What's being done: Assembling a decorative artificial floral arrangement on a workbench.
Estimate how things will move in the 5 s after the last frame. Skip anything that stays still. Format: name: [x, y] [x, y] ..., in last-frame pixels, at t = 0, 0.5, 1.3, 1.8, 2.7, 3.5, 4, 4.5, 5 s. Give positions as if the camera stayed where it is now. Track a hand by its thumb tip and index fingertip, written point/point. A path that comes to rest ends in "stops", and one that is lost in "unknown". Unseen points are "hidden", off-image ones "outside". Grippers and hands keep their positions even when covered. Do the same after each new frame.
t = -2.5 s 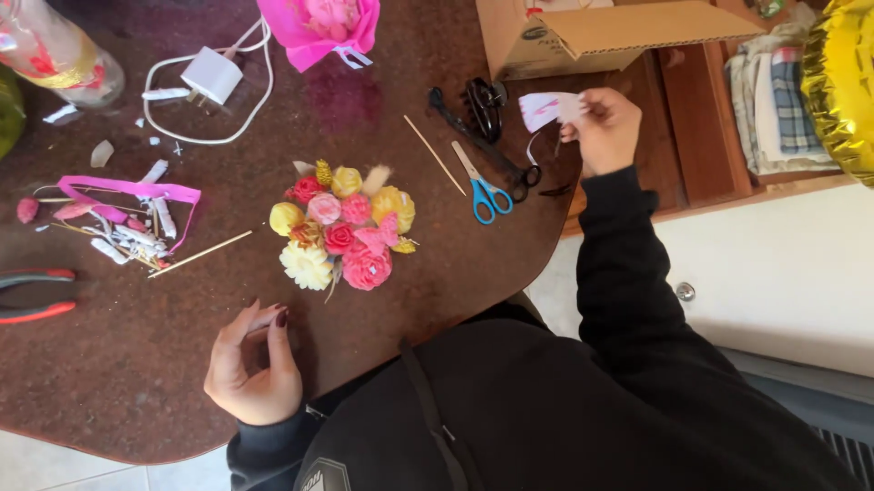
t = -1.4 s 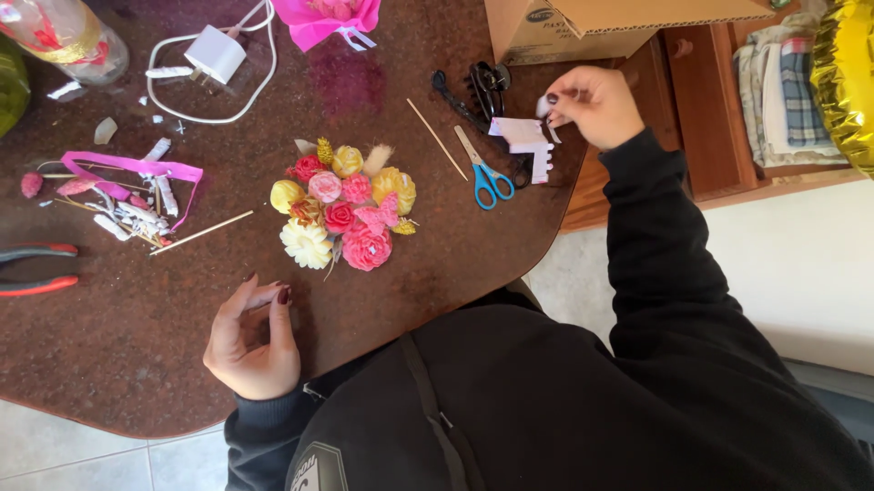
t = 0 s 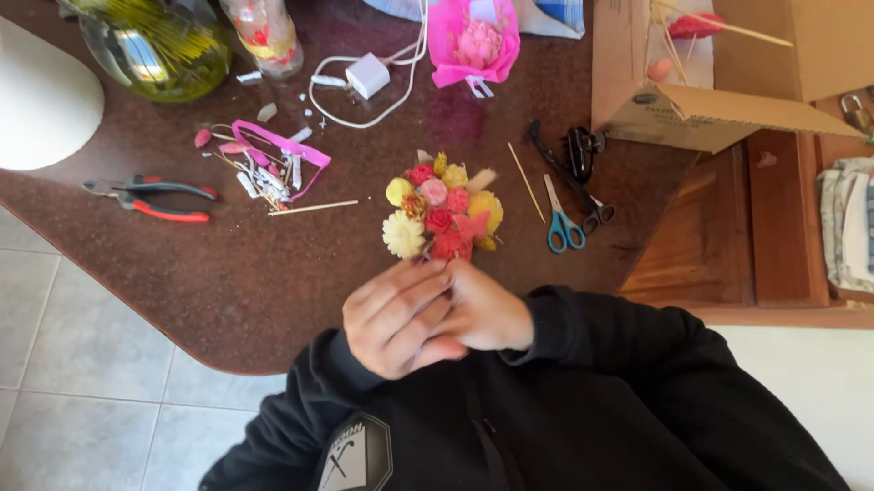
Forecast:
white and pink paper scrap: hidden [366, 291] [239, 163] stops
left hand: [474, 343]/[450, 290] [345, 258]/[348, 277] [300, 247]/[283, 211] [277, 213]/[273, 207] [284, 279]/[288, 271] [362, 261]/[347, 234] [445, 284]/[386, 218] [438, 282]/[355, 213] [422, 273]/[356, 211]
right hand: [421, 319]/[405, 306] [430, 382]/[380, 315] [474, 353]/[446, 349] [538, 316]/[508, 308] [623, 178]/[626, 172] [557, 211]/[560, 193] [490, 257]/[505, 198] [485, 273]/[525, 186] [497, 251]/[527, 185]

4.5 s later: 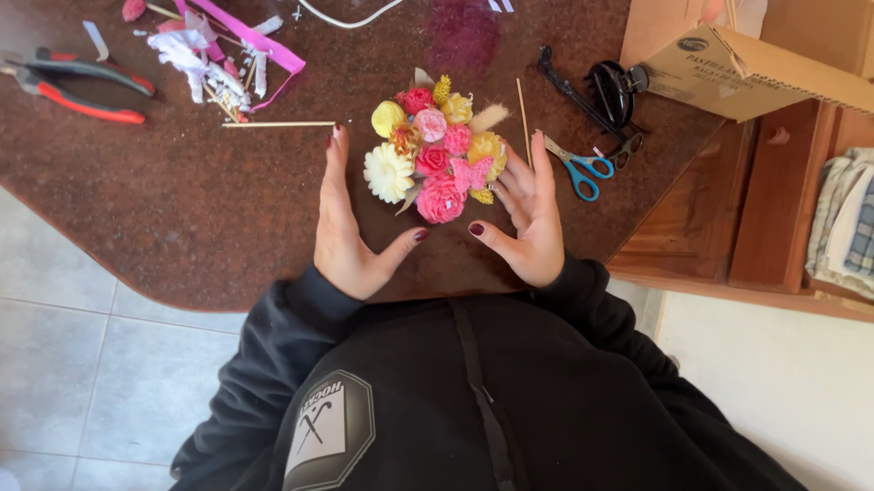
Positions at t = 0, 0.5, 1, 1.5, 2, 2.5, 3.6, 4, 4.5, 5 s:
artificial flower arrangement in blue box: [434, 149] [427, 135] [424, 132] [424, 133] [420, 136] [410, 146] [412, 192] stops
left hand: [420, 233]/[333, 139] [402, 219]/[332, 136] [386, 217]/[331, 137] [387, 219]/[337, 135] [376, 209]/[334, 142] [377, 224]/[336, 150] [297, 210]/[276, 177] outside outside outside
right hand: [473, 229]/[535, 136] [486, 205]/[531, 135] [488, 200]/[532, 132] [476, 207]/[523, 130] [465, 210]/[511, 129] [492, 200]/[529, 136] [554, 200]/[569, 153] outside outside outside

